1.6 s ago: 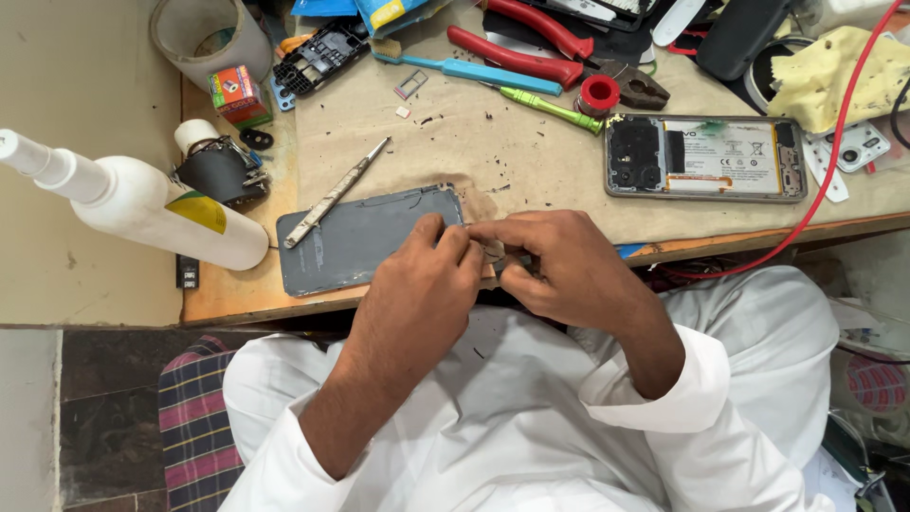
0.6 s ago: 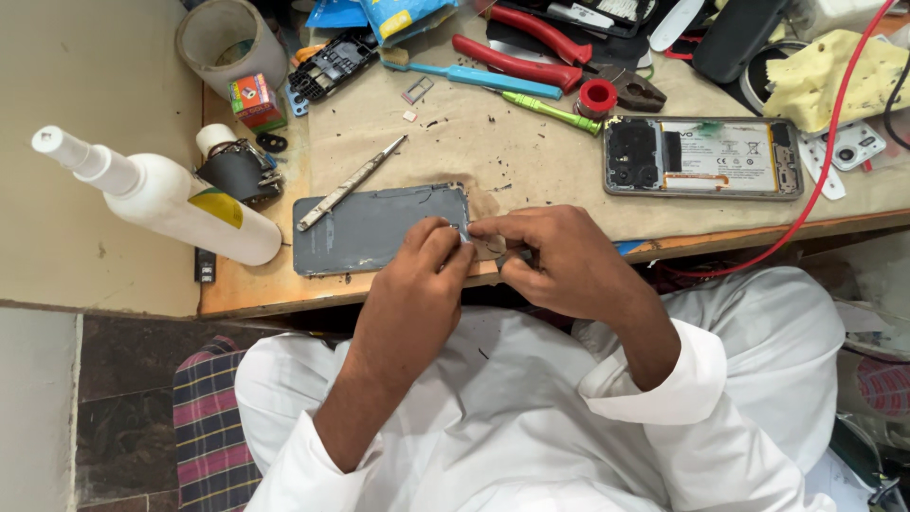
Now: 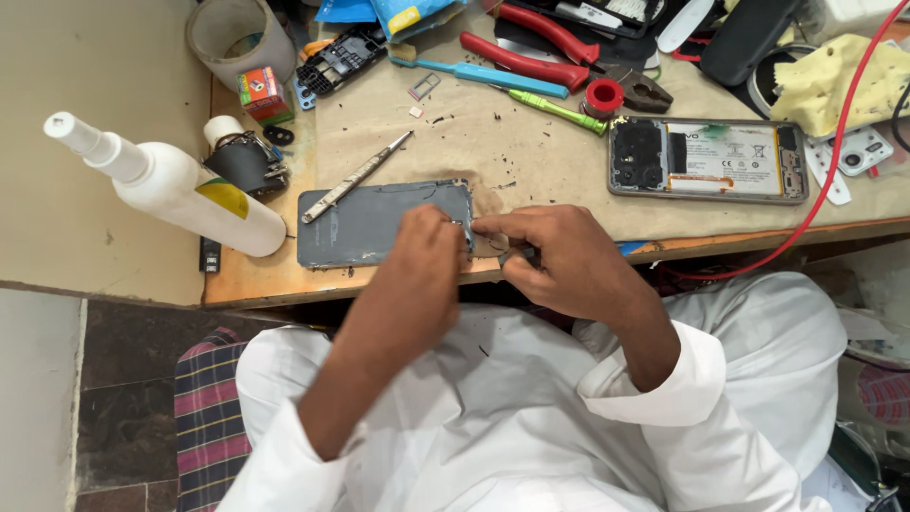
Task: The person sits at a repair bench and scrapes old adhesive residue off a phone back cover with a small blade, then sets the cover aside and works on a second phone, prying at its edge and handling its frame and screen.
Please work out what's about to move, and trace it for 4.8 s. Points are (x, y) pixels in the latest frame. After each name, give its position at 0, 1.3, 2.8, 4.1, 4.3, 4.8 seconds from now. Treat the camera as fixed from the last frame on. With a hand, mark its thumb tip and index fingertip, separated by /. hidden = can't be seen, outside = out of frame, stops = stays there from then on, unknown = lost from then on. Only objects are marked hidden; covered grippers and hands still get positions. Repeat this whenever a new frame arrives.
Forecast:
grey phone back cover: (384, 225) (273, 217) (300, 228) (306, 238) (309, 242) (324, 235)
small razor blade: (496, 243) (376, 188) (401, 196) (411, 212) (412, 208) (432, 210)
left hand: (456, 268)/(458, 239) (337, 218)/(321, 183) (366, 231)/(351, 196) (373, 240)/(358, 205) (376, 245)/(362, 211) (397, 238)/(394, 203)
right hand: (517, 264)/(481, 226) (384, 187)/(376, 174) (412, 189)/(399, 179) (422, 202)/(407, 195) (423, 199)/(412, 192) (444, 199)/(432, 191)

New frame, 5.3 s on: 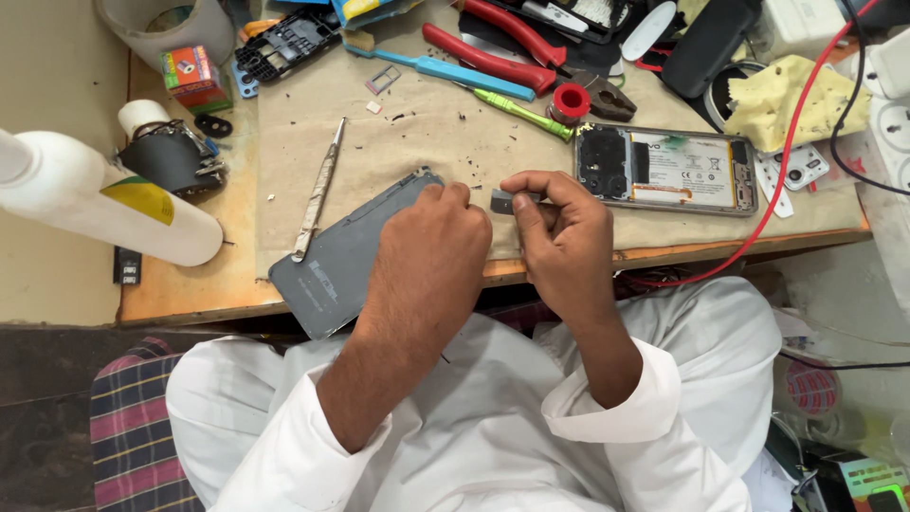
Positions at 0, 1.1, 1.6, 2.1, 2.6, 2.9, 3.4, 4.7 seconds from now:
grey phone back cover: (365, 252) (424, 241) (416, 232) (391, 238) (357, 240) (346, 240) (335, 246) (344, 251)
small razor blade: (506, 202) (562, 227) (556, 221) (505, 211) (475, 218) (470, 218) (460, 225) (455, 239)
left hand: (456, 253)/(462, 239) (506, 242)/(511, 237) (502, 234)/(512, 209) (481, 226)/(476, 214) (446, 224)/(443, 216) (438, 233)/(437, 221) (422, 227)/(427, 227) (419, 207)/(416, 205)
right hand: (516, 197)/(505, 188) (569, 225)/(557, 205) (565, 219)/(551, 198) (517, 207)/(514, 195) (486, 215)/(485, 211) (479, 217)/(479, 211) (467, 222)/(467, 217) (461, 243)/(469, 242)

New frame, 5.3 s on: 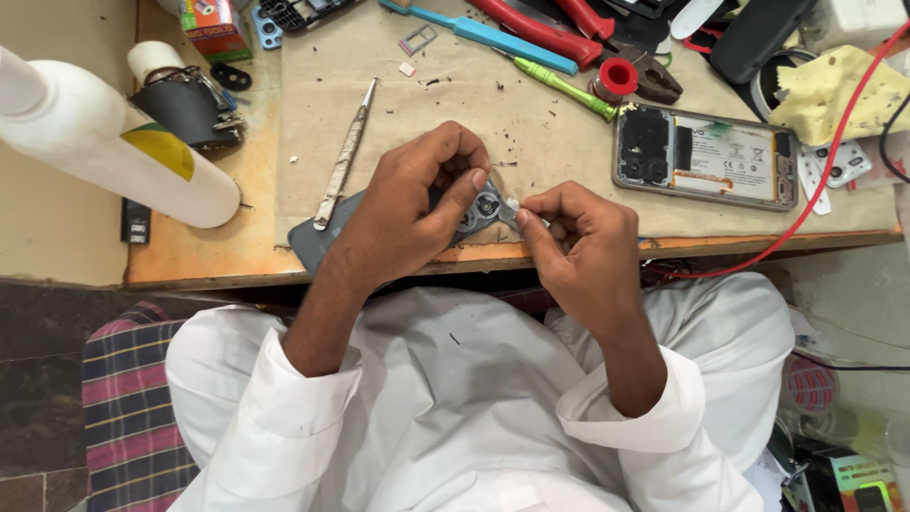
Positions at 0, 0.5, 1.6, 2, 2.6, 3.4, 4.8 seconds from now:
grey phone back cover: (395, 218) (395, 215) (421, 229) (426, 241) stops
small razor blade: (513, 215) (513, 213) (544, 227) (553, 232) (544, 235) (553, 225) (580, 222)
left hand: (483, 173)/(477, 171) (484, 175)/(477, 171) (520, 188)/(515, 185) (524, 205)/(520, 197) (517, 208)/(517, 197) (483, 229)/(524, 209) (514, 251)/(522, 247)
right hand: (525, 213)/(528, 216) (523, 213)/(525, 214) (557, 229)/(556, 226) (560, 237)/(560, 233) (550, 239)/(552, 237) (568, 226)/(562, 220) (592, 224)/(591, 221)

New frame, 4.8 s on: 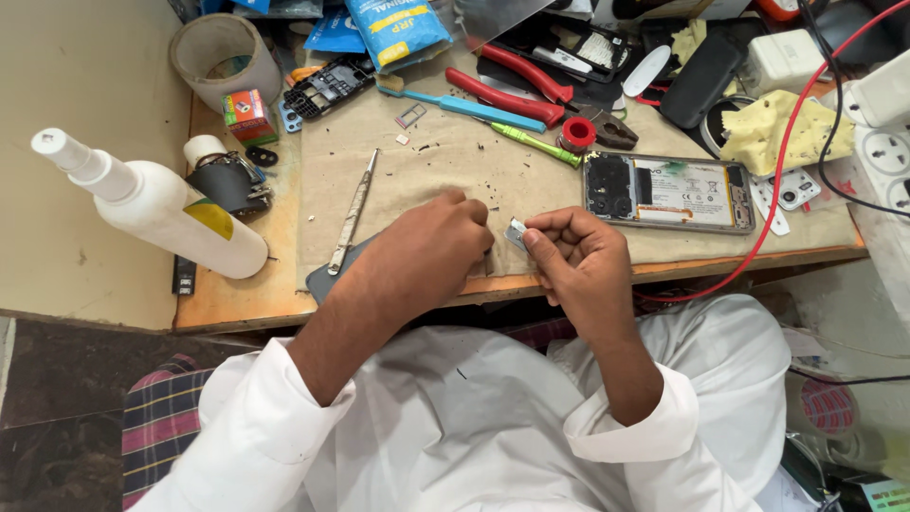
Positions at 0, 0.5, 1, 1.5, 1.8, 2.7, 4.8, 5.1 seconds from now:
grey phone back cover: (398, 260) (400, 257) (383, 243) (371, 237) (367, 250) (361, 245) (394, 248) (391, 266)
small razor blade: (519, 233) (523, 232) (496, 245) (477, 246) (469, 257) (466, 253) hidden (507, 241)
left hand: (469, 259)/(476, 256) (471, 271)/(466, 260) (455, 250)/(458, 231) (421, 192)/(413, 200) (436, 228)/(428, 213) (434, 232)/(427, 216) (449, 207)/(446, 197) (441, 263)/(449, 228)
right hand: (528, 234)/(528, 232) (532, 236)/(531, 233) (504, 248)/(502, 231) (482, 248)/(483, 233) (471, 263)/(472, 251) (470, 259)/(470, 249) unknown

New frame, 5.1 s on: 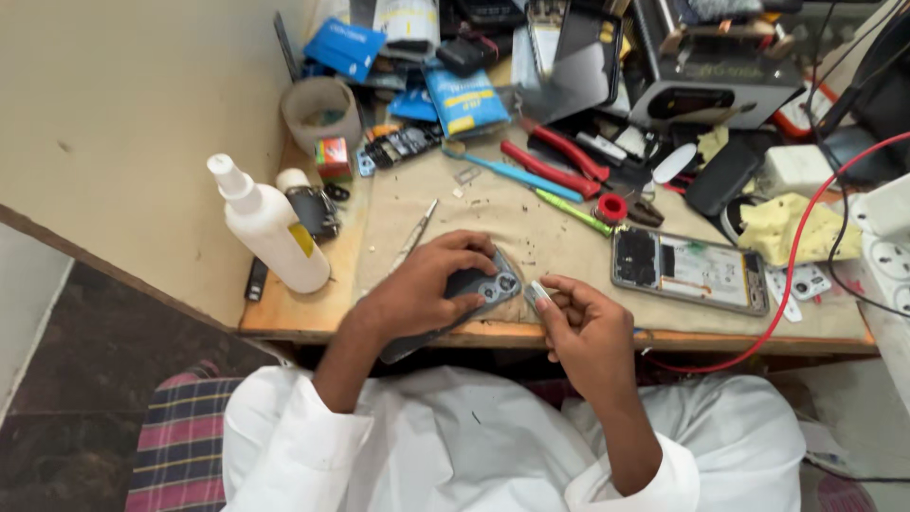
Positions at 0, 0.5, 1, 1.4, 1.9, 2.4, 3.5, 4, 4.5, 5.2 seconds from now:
grey phone back cover: (438, 300) (421, 269) (426, 266) (425, 267) (425, 269) (409, 266) (381, 262) (366, 257) (385, 275) (446, 235)
small razor blade: (536, 296) (514, 272) (514, 270) (515, 273) (532, 268) (526, 207) (526, 207) (526, 207) (528, 212) (531, 261)
left hand: (480, 304)/(492, 275) (462, 277)/(470, 247) (466, 273)/(474, 242) (465, 273)/(474, 246) (457, 280)/(488, 265) (426, 244)/(436, 197) (376, 237)/(365, 190) (365, 226)/(363, 196) (398, 308)/(416, 263) (463, 288)/(459, 259)
right hand: (543, 305)/(544, 284) (513, 272)/(514, 257) (513, 268)/(512, 254) (512, 274)/(511, 261) (531, 265)/(529, 251) (451, 286)/(469, 227) (408, 261)/(397, 213) (398, 227)/(389, 187) (516, 218)/(506, 199) (523, 269)/(521, 247)

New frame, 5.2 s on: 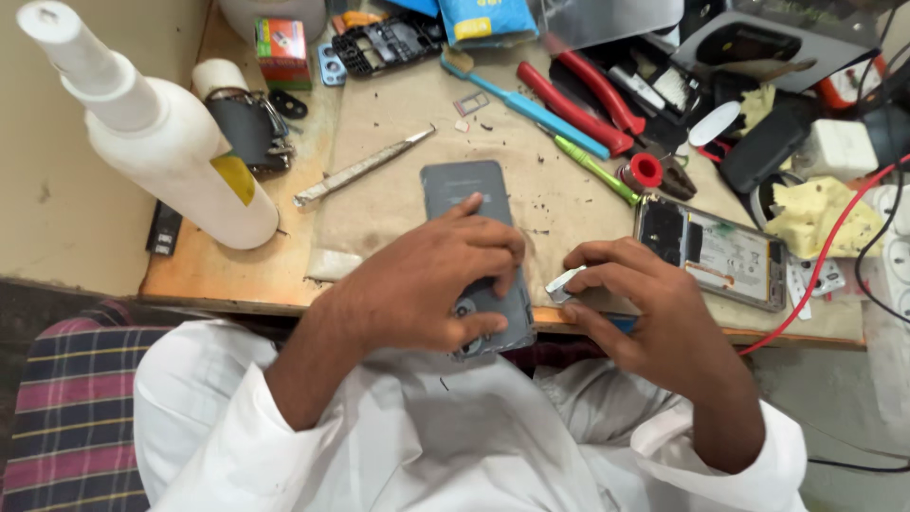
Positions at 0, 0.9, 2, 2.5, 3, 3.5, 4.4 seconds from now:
grey phone back cover: (476, 259) (489, 231) (492, 245) (499, 261) (506, 274) (506, 272) (503, 264)
small razor blade: (564, 284) (536, 266) (525, 300) (526, 308) (535, 332) (539, 317) (542, 318)
left hand: (495, 334)/(492, 295) (523, 339)/(525, 239) (506, 359)/(526, 264) (520, 331)/(533, 277) (540, 354)/(540, 286) (532, 377)/(541, 282) (531, 372)/(536, 275)
right hand: (569, 311)/(572, 286) (542, 278)/(548, 263) (541, 308)/(532, 295) (541, 321)/(539, 308) (557, 346)/(552, 338) (562, 331)/(554, 317) (556, 327)/(545, 313)

